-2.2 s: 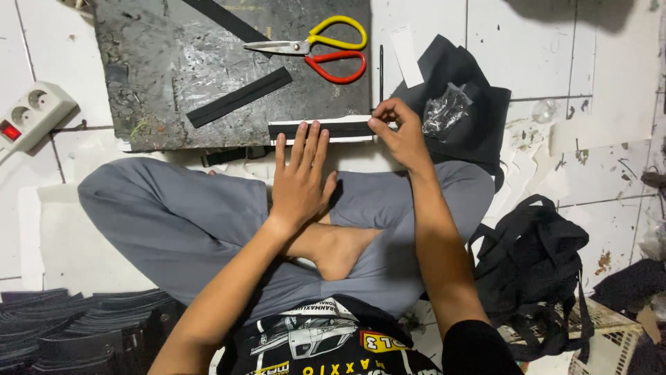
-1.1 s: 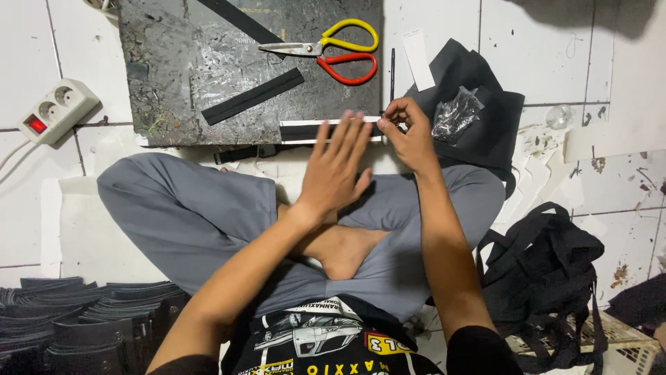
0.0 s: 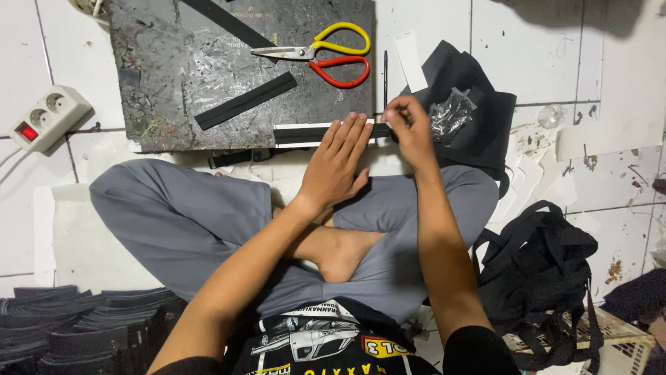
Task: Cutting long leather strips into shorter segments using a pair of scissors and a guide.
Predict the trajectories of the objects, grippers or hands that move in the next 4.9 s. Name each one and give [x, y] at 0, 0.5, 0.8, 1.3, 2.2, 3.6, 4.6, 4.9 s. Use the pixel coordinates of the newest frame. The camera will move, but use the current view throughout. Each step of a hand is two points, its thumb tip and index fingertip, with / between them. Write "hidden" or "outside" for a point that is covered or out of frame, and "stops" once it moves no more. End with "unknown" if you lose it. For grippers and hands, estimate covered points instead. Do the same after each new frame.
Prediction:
scissors with red and yellow handles: [313, 54] [314, 51] [397, 78] [379, 186] [378, 176] [317, 144] [318, 142] [322, 150]
long black strip: [369, 131] [368, 132] [376, 131] [388, 134] [389, 133] [358, 94] stops
left hand: [365, 171]/[367, 122] [365, 174]/[369, 123] [363, 173]/[369, 121] [361, 175]/[369, 122] [371, 169]/[368, 120] [292, 96]/[290, 97] [292, 100]/[292, 101] [288, 98]/[290, 103]
right hand: [386, 113]/[388, 109] [345, 61]/[323, 31] [390, 98]/[399, 60] [367, 188]/[367, 191] [366, 177]/[367, 179] [298, 143]/[304, 149] [300, 142]/[307, 150] [305, 154]/[309, 155]

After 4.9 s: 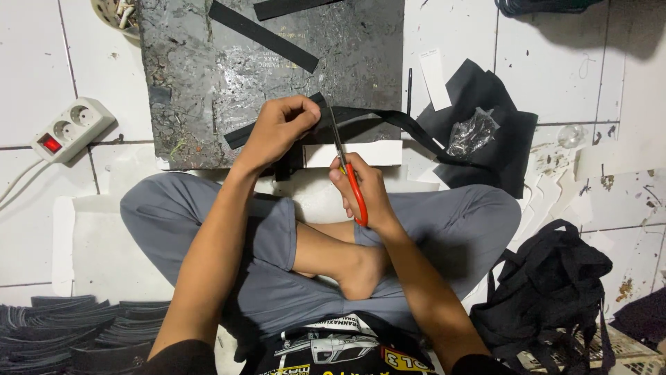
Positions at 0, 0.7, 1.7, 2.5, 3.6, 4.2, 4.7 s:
scissors with red and yellow handles: [347, 167] [348, 195] [349, 195] [351, 193] [354, 187] [346, 73] [343, 77]
long black strip: [389, 116] [395, 130] [395, 133] [396, 135] [396, 133] [368, 125] [358, 133]
short black strip segment: hidden hidden hidden hidden hidden [289, 166] [304, 135]
left hand: [316, 116]/[317, 120] [328, 149]/[324, 150] [326, 153]/[351, 140] [328, 152]/[352, 142] [323, 150]/[345, 133] [328, 146]/[339, 141] [323, 131]/[326, 121]
right hand: [331, 172]/[333, 172] [336, 202]/[338, 197] [338, 204]/[337, 200] [338, 201]/[339, 196] [342, 194]/[344, 191] [360, 86]/[349, 54] [357, 125]/[349, 114]

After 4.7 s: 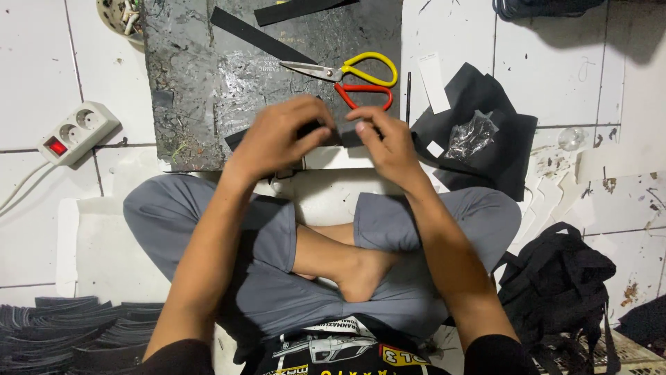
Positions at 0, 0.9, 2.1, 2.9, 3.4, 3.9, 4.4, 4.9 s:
long black strip: [359, 135] [390, 141] [392, 140] [394, 135] [395, 135] [398, 136] [400, 131] [370, 141]
short black strip segment: [241, 138] [241, 138] [298, 126] [248, 49] [275, 82] stops
short black strip segment: [302, 8] [302, 8] [302, 8] [302, 8] [305, 9] [290, 52] [306, 113] [305, 99]
short black strip segment: [308, 131] [286, 137] [296, 134] [270, 84] stops
left hand: [325, 134]/[328, 124] [290, 133]/[282, 91] [294, 129]/[293, 123] [238, 38]/[240, 38] [274, 37]/[273, 16] [273, 50]/[275, 42] [303, 121]/[304, 99] [336, 142]/[336, 137]
right hand: [358, 128]/[350, 118] [355, 121]/[353, 111] [340, 132]/[344, 118] [339, 130]/[343, 116] [339, 132]/[343, 116] [359, 132]/[347, 116] [344, 128]/[342, 121] [383, 141]/[386, 127]

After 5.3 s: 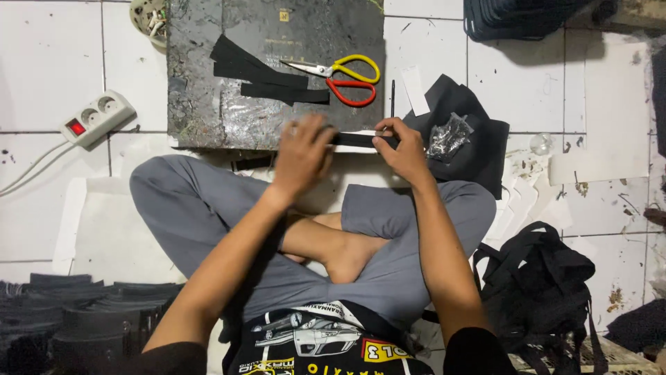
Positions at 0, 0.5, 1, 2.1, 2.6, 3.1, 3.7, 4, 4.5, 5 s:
long black strip: [359, 140] [366, 140] [369, 140] [372, 142] [372, 142] [374, 143] [378, 141] [376, 141] [362, 134] [351, 127]
left hand: [330, 152]/[332, 131] [361, 173]/[360, 134] [359, 176]/[361, 134] [371, 176]/[378, 137] [369, 176]/[377, 138] [370, 178]/[375, 140] [370, 177]/[375, 139] [368, 178]/[375, 140] [357, 139]/[352, 132] [338, 133]/[337, 133]
right hand: [376, 140]/[380, 129] [375, 140]/[383, 126] [380, 138]/[385, 129] [381, 141]/[385, 127] [382, 140]/[384, 126] [388, 140]/[390, 126] [383, 146]/[384, 127] [382, 146]/[381, 126] [366, 141]/[371, 113] [345, 135]/[348, 111]

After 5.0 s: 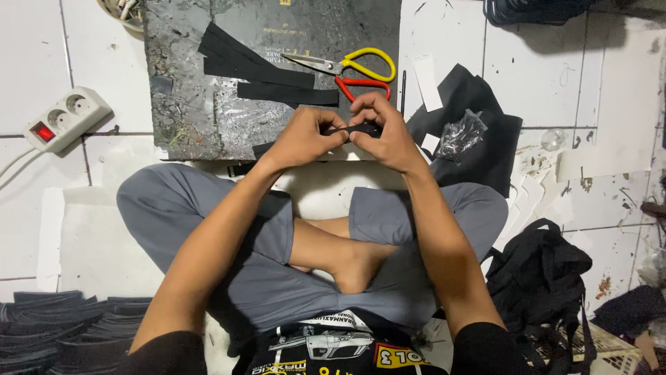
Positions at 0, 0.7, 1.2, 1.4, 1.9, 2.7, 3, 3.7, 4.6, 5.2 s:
scissors with red and yellow handles: [340, 70] [360, 77] [359, 189] [355, 179] [351, 177] [351, 171] [349, 167] [346, 157] [340, 78] [309, 64]
long black strip: [359, 129] [370, 135] [377, 130] [376, 130] [373, 130] [375, 131] [375, 130] [389, 129] [409, 113] [421, 104]
short black strip segment: hidden hidden hidden hidden hidden hidden hidden [293, 154] [292, 87] [277, 90]
left hand: [345, 136]/[343, 134] [342, 136]/[336, 137] [341, 131]/[337, 130] [341, 131]/[337, 130] [339, 131]/[336, 130] [338, 131]/[334, 134] [336, 126]/[331, 129] [332, 121]/[327, 123] [286, 84]/[287, 61] [409, 142]/[427, 121]
right hand: [353, 138]/[355, 112] [371, 106]/[367, 54] [348, 198]/[353, 198] [341, 186]/[347, 187] [338, 181]/[345, 185] [337, 174]/[344, 180] [335, 167]/[341, 176] [331, 153]/[336, 164] [346, 95]/[346, 62] [417, 134]/[416, 129]

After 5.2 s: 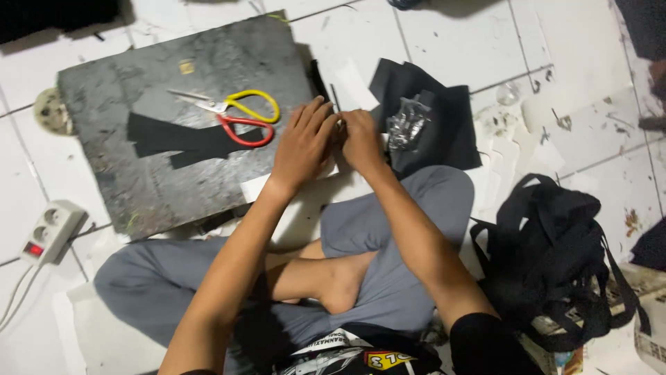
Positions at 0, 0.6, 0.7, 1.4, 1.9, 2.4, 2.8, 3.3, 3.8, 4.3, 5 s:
long black strip: [325, 99] [322, 111] [327, 120] [280, 158] [293, 154] stops
left hand: [326, 138]/[331, 113] [317, 120]/[326, 90] [320, 123]/[327, 89] [249, 166]/[240, 157] [310, 192]/[290, 154] [308, 193]/[290, 157] [309, 194]/[289, 156] [308, 193]/[289, 157] [306, 191]/[290, 157] stops
right hand: [344, 126]/[340, 121] [320, 119]/[320, 106] [327, 120]/[330, 102] [297, 149]/[303, 140] [306, 149]/[311, 138] [312, 144]/[316, 133] [312, 145]/[316, 133] stops

